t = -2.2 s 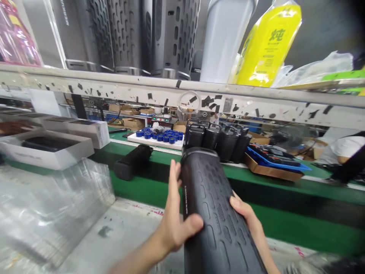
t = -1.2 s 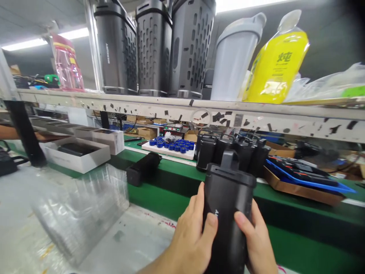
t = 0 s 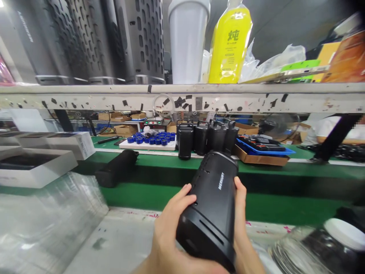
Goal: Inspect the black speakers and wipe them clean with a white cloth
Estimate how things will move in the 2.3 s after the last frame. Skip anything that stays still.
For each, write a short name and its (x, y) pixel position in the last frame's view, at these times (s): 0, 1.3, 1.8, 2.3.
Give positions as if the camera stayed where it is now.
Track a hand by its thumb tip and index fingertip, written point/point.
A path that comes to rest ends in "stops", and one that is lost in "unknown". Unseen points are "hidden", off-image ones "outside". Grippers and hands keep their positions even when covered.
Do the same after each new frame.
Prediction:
black speaker with carry handle: (210, 209) (206, 204) stops
left hand: outside/(189, 195) (218, 253)/(190, 193) (204, 237)/(204, 184) (198, 253)/(202, 182)
right hand: (230, 175)/(211, 178) (226, 176)/(209, 177) (220, 196)/(215, 178) (208, 206)/(234, 162)

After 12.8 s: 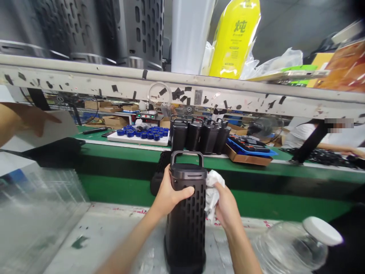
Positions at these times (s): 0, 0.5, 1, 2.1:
black speaker with carry handle: (186, 217) (181, 214) (183, 214) (199, 219)
white cloth: (213, 194) (191, 179) outside (223, 182)
left hand: (195, 189)/(181, 167) (185, 180)/(176, 168) (187, 184)/(177, 169) (200, 248)/(197, 174)
right hand: (215, 175)/(210, 171) (185, 192)/(184, 171) outside (219, 154)/(209, 163)

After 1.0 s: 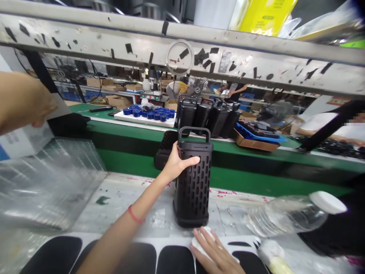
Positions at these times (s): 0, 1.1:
black speaker with carry handle: (193, 183) (212, 184)
white cloth: (204, 242) (238, 155)
left hand: (199, 157)/(187, 145) (212, 206)/(211, 147)
right hand: (207, 257)/(189, 245) (239, 127)/(223, 138)

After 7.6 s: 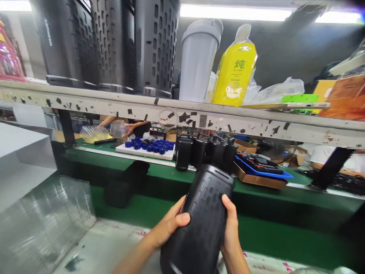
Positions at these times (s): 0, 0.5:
black speaker with carry handle: (198, 221) (183, 212)
left hand: (189, 215)/(196, 196) (177, 198)/(181, 197)
right hand: (219, 193)/(204, 198) (183, 207)/(195, 195)

